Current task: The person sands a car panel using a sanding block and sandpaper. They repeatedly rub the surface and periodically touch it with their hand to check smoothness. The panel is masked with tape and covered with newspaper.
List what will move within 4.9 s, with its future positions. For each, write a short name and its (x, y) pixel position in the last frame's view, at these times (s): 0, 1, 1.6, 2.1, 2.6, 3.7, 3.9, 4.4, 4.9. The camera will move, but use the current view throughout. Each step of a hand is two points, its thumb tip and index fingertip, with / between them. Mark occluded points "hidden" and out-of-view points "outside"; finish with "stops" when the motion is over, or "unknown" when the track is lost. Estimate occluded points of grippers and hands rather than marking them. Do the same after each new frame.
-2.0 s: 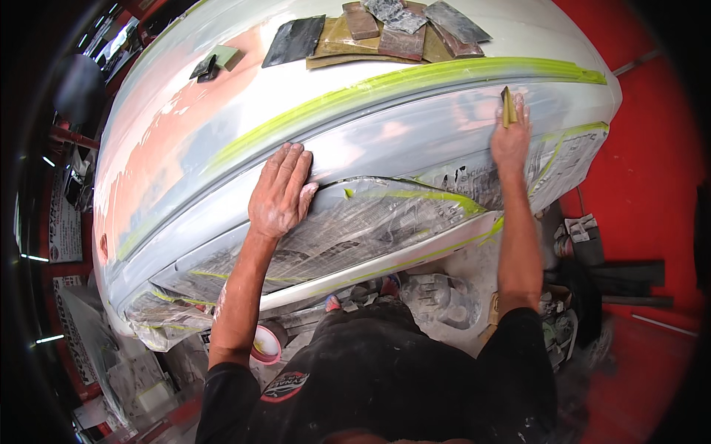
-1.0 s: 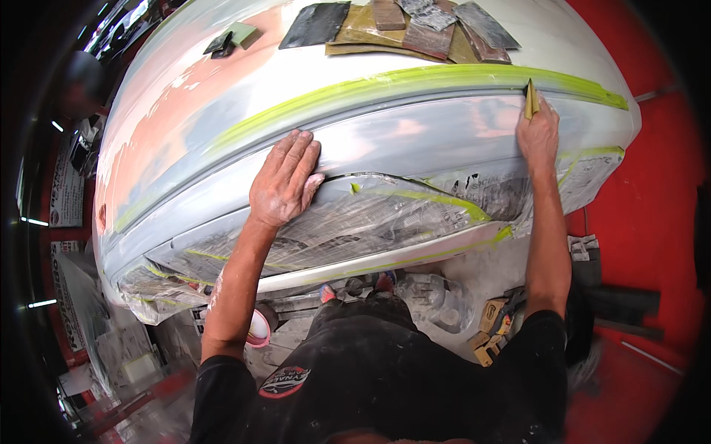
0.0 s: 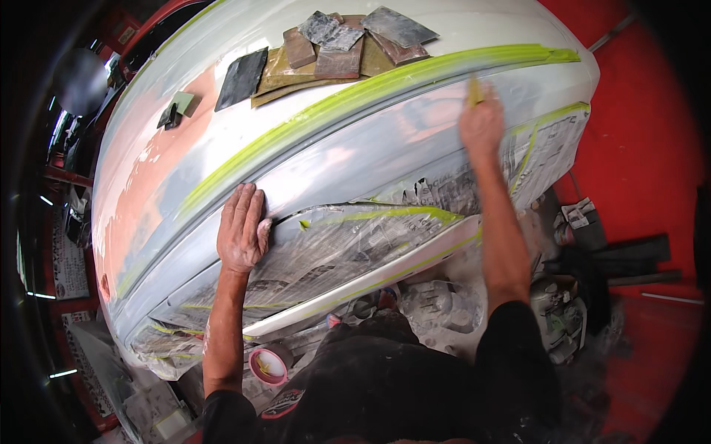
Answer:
yellow and black sanding block with sandpaper: (474, 91) (454, 107) (458, 104) (401, 149) (285, 204) (359, 169) (419, 125) (425, 154) (291, 228)
left hand: (267, 216)/(259, 191) (272, 218)/(259, 193) (293, 217)/(280, 184) (200, 265)/(185, 249) (172, 278)/(164, 267) (181, 280)/(166, 265) (246, 264)/(208, 236) (360, 212)/(331, 161) (197, 296)/(169, 285)
right hand: (460, 102)/(467, 85) (444, 120)/(449, 95) (445, 118)/(444, 92) (391, 153)/(375, 136) (284, 205)/(264, 193) (356, 173)/(346, 151) (414, 132)/(418, 113) (420, 159)/(418, 145) (298, 225)/(275, 207)

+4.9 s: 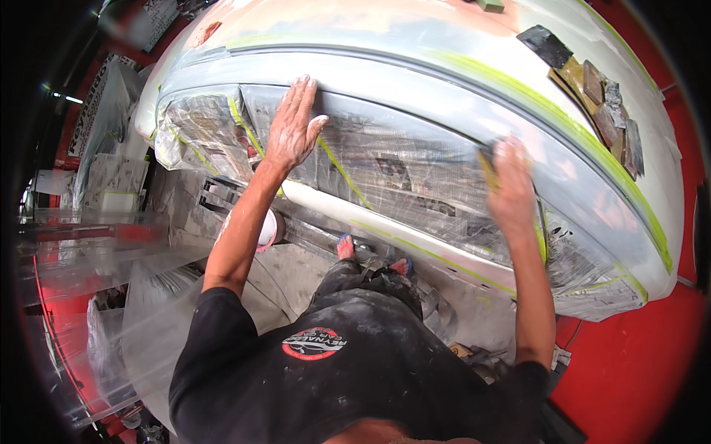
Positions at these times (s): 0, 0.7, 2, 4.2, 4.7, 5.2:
yellow and black sanding block with sandpaper: (489, 165) (481, 163) (292, 85) hidden hidden (629, 235)
left hand: (334, 115)/(321, 79) (262, 138)/(247, 110) (236, 156)/(223, 135) (554, 224)/(550, 159) (547, 223)/(550, 164) (456, 155)/(441, 89)
right hand: (495, 169)/(500, 141) (498, 172)/(479, 137) (314, 88)/(299, 69) (575, 233)/(577, 227) unknown

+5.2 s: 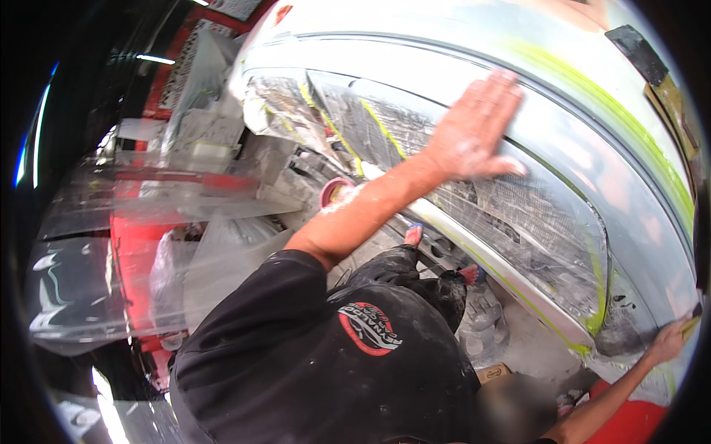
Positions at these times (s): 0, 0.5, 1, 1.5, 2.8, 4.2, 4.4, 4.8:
yellow and black sanding block with sandpaper: hidden (536, 143) (650, 226) (680, 299) (603, 198) (636, 227) hidden (655, 232)
left hand: (523, 176)/(512, 90) (413, 100)/(390, 46) (418, 96)/(400, 46) (544, 176)/(570, 129) (564, 160)/(568, 121) (533, 124)/(544, 95) (545, 134)/(554, 98) (538, 129)/(547, 92)

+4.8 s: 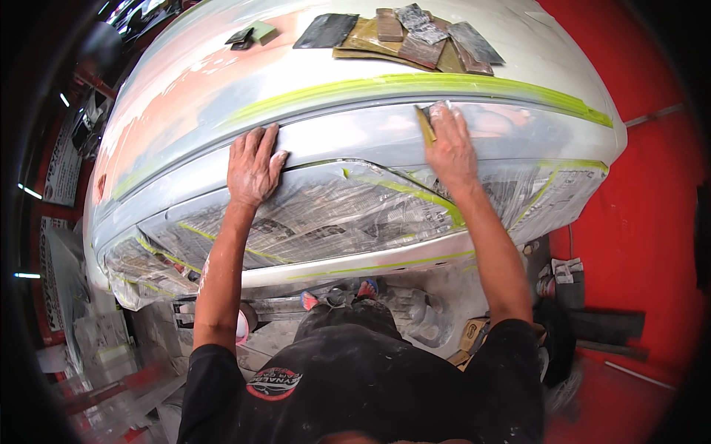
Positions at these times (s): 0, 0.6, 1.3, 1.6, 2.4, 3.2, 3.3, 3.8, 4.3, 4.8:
yellow and black sanding block with sandpaper: (427, 123) (539, 117) (526, 127) (561, 134) (557, 140) (522, 123) (564, 125) (573, 126) (564, 125) (536, 132)
right hand: (440, 129)/(442, 109) (534, 123)/(539, 115) (515, 129)/(525, 116) (544, 129)/(556, 120) (555, 137)/(564, 133) (528, 126)/(535, 113) (556, 125)/(562, 118) (568, 128)/(574, 124) (555, 124)/(560, 119) (536, 135)/(546, 127)

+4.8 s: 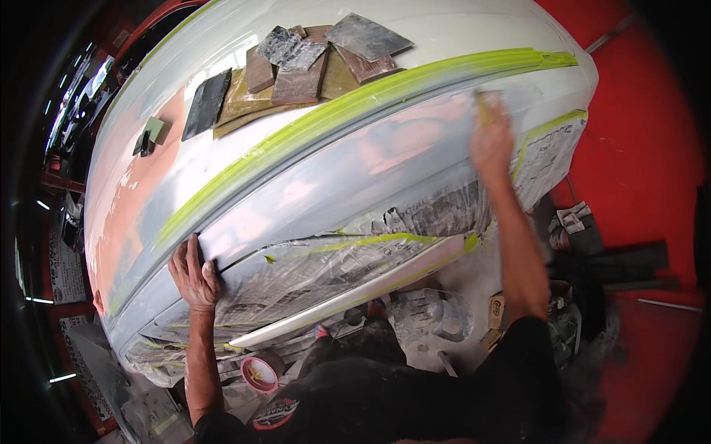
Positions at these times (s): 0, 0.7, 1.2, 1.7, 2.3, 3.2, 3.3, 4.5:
yellow and black sanding block with sandpaper: (483, 108) (519, 97) (517, 83) (507, 86) (484, 95) (464, 121) (484, 118) (491, 122)
left hand: (208, 261)/(191, 236) (211, 256)/(193, 231) (219, 251)/(197, 230) (221, 252)/(199, 229) (215, 253)/(196, 231) (327, 209)/(330, 167) (330, 210)/(332, 167) (334, 219)/(331, 169)
right hand: (484, 112)/(493, 96) (510, 108)/(515, 95) (509, 93)/(516, 81) (502, 97)/(509, 83) (467, 113)/(475, 101) (447, 128)/(475, 126) (461, 124)/(483, 124) (487, 124)/(498, 121)

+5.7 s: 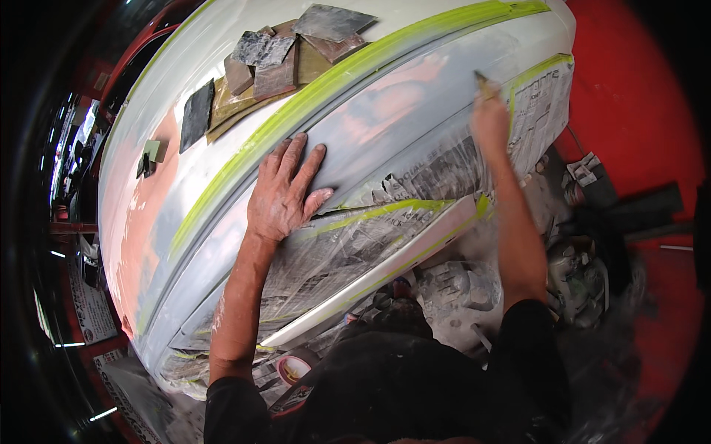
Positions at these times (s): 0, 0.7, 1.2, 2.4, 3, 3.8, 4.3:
yellow and black sanding block with sandpaper: (484, 85) (510, 66) (492, 66) (489, 55) (388, 119) (468, 89) (456, 189)
right hand: (485, 86)/(494, 85) (497, 75)/(504, 75) (492, 68)/(499, 71) (486, 63)/(495, 56) (394, 131)/(406, 103) (461, 93)/(457, 102) (453, 192)/(453, 179)

